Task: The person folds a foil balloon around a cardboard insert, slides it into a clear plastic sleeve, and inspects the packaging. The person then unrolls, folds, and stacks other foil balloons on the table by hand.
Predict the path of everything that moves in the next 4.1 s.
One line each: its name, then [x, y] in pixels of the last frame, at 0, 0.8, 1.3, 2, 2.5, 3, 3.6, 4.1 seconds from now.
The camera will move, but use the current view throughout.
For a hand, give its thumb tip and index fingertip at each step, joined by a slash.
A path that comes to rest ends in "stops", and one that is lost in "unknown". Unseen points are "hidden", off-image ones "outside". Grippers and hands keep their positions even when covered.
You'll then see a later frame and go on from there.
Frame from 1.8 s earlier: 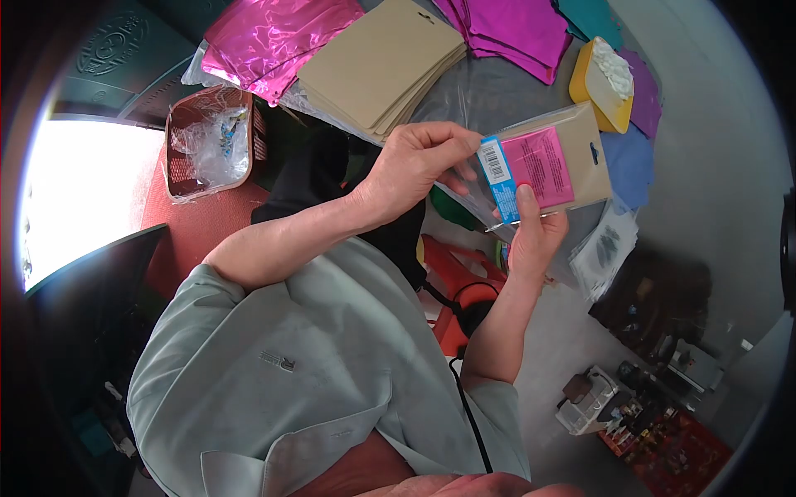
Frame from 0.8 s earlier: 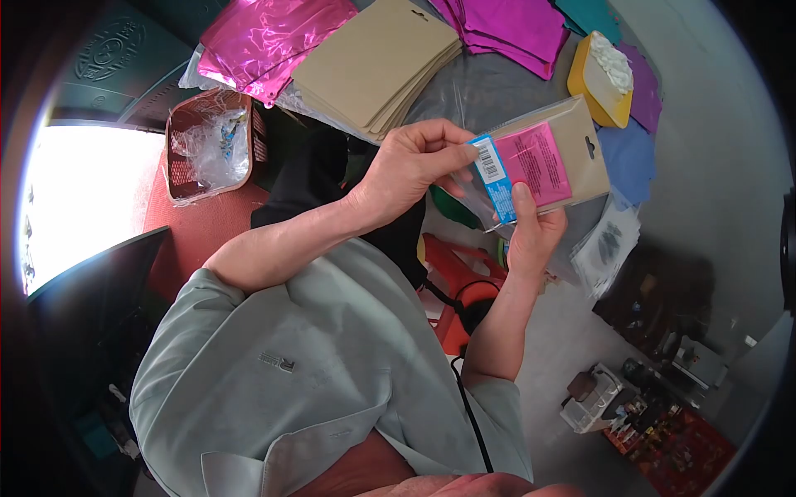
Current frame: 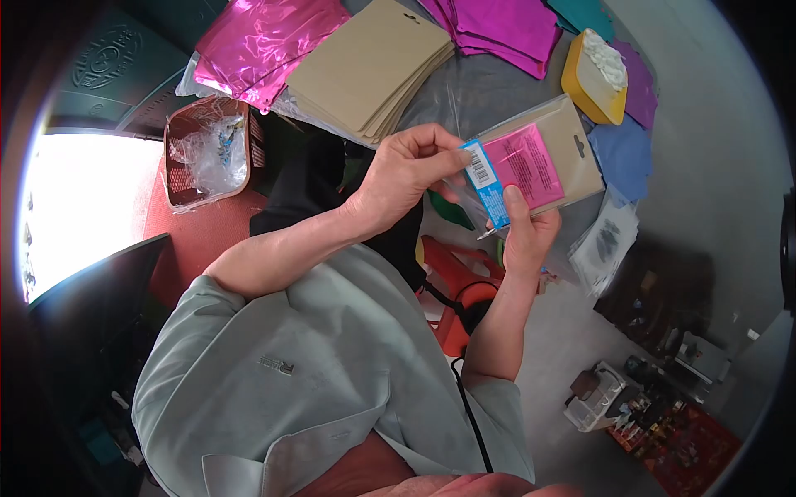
left hand: [463, 154]/[468, 156] [464, 159]/[467, 166] [464, 162]/[468, 168] [459, 160]/[462, 166] [460, 160]/[461, 167] [455, 163]/[456, 170] [456, 159]/[460, 165] [463, 162]/[464, 168]

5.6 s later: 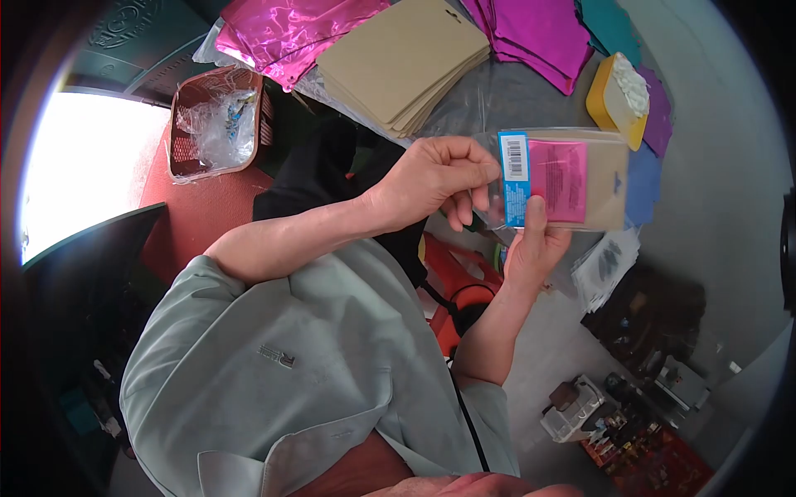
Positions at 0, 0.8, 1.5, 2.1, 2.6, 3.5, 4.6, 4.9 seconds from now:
packaged pink balloon in clear sleeve: [560, 179] [571, 188] [571, 209] [589, 205] [588, 208] [642, 233] [593, 201] [587, 208]
left hand: [493, 166]/[490, 181] [492, 170]/[488, 167] [494, 172]/[490, 176] [511, 173]/[504, 169] [509, 172]/[504, 174] [517, 174]/[508, 169] [512, 162]/[509, 167] [507, 164]/[497, 166]
right hand: [534, 198]/[539, 177] [517, 195]/[533, 176] [516, 201]/[542, 182] [535, 199]/[555, 181] [533, 199]/[553, 185] [595, 209]/[626, 195] [535, 191]/[551, 172] [534, 194]/[563, 178]

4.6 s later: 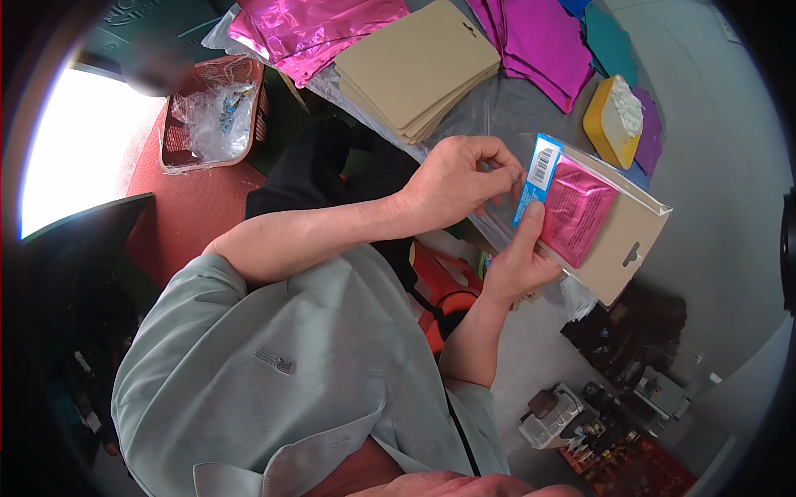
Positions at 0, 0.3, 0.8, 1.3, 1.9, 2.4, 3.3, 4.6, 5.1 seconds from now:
packaged pink balloon in clear sleeve: [590, 216] [584, 222] [644, 261] [566, 180] [560, 172] [562, 173] [554, 194] [559, 187] [570, 196]
left hand: [518, 176]/[513, 180] [512, 177]/[501, 178] [484, 184]/[480, 187] [196, 119]/[195, 113] [176, 112]/[174, 108] [191, 138]/[186, 129] [502, 202]/[531, 189] [532, 203]/[511, 217] [534, 212]/[514, 228]
right hand: [536, 204]/[552, 187] [535, 207]/[563, 193] [599, 231]/[625, 214] [554, 195]/[549, 178] [550, 191]/[540, 180] [549, 191]/[535, 185] [567, 223]/[567, 195] [557, 236]/[551, 219] [560, 232]/[527, 223]

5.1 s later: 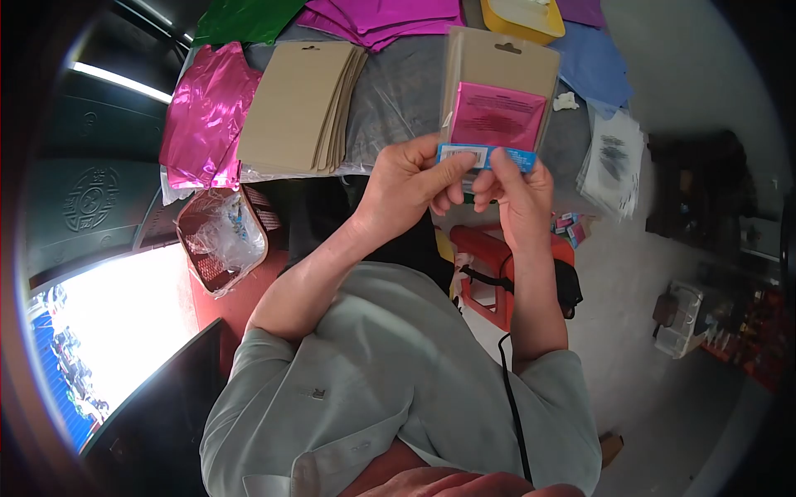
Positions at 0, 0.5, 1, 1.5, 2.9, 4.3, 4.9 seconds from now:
packaged pink balloon in clear sleeve: [498, 106] [494, 119] [568, 198] [626, 242] hidden hidden hidden
pink foil balloon: [209, 114] [209, 114] [209, 114] [209, 114] [202, 114] [516, 23] [468, 107]
left hand: [463, 149]/[465, 175] [449, 154]/[460, 185] [510, 221]/[518, 228] [448, 230]/[463, 218] [197, 195]/[174, 183] [204, 119]/[190, 103] [457, 142]/[459, 107]
right hand: [518, 146]/[484, 160] [537, 158]/[490, 177] [588, 233]/[568, 234] [622, 260]/[613, 255] [215, 155]/[216, 144] [565, 62]/[575, 41] [467, 183]/[460, 153]

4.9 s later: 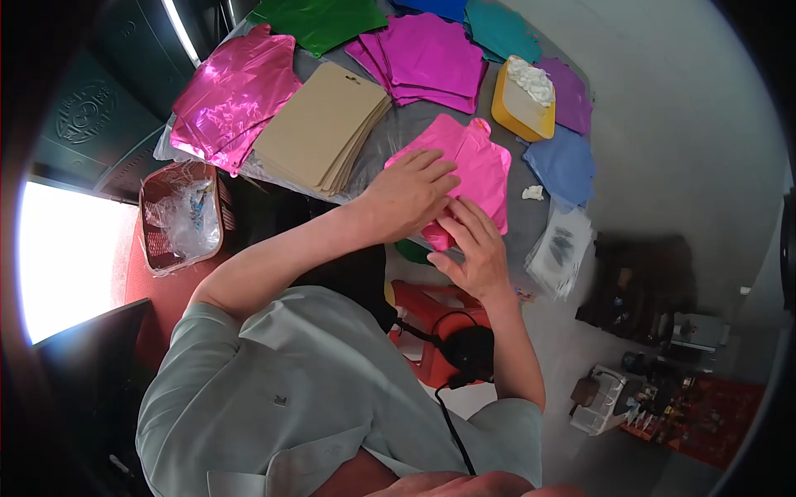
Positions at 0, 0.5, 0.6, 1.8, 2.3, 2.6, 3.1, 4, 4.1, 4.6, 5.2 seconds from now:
light blue foil balloon: [562, 165] [562, 165] [562, 165] [568, 151] [569, 157] [666, 172] [698, 170] [462, 169] [461, 173] stops
left hand: [443, 205]/[454, 178] [443, 200]/[459, 168] [451, 198]/[467, 165] [539, 178]/[558, 167] [545, 177]/[543, 161] [541, 179]/[539, 162] [546, 173]/[545, 158] [426, 146]/[428, 122] [420, 153]/[425, 129] [429, 187]/[423, 144] [431, 192]/[425, 145]
right hand: [441, 241]/[443, 215] [548, 172]/[555, 161] [547, 170]/[553, 160] [559, 166]/[560, 167] [603, 157]/[595, 167] [696, 195]/[684, 186] [735, 185]/[725, 180] [437, 223]/[437, 205] [447, 226]/[454, 204] [476, 199]/[498, 178] [528, 175]/[539, 164]

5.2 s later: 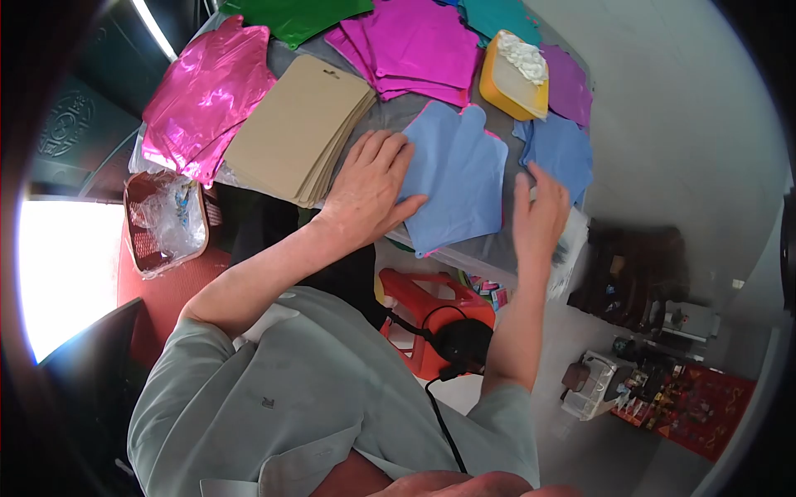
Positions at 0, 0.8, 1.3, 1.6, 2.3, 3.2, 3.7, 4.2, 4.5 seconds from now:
light blue foil balloon: [453, 178] [474, 157] [474, 157] [474, 157] [474, 157] [474, 157] [474, 157] hidden hidden
purple foil balloon: [567, 84] [569, 78] [571, 74] [571, 74] [663, 104] [460, 175] [447, 176] [442, 178] [387, 145]
left hand: [418, 197]/[412, 146] [452, 212]/[474, 157] [567, 122]/[564, 105] [558, 117]/[553, 109] [607, 85]/[596, 96] [432, 146]/[432, 114] [391, 201]/[423, 136] [401, 200]/[423, 144] [461, 274]/[477, 236]
right hand: [525, 177]/[536, 164] [559, 99]/[562, 107] [567, 105]/[565, 109] [573, 100]/[570, 109] [660, 136]/[659, 136] [514, 168]/[510, 174] [496, 172]/[508, 166] [463, 113]/[467, 98] [404, 78]/[399, 59]

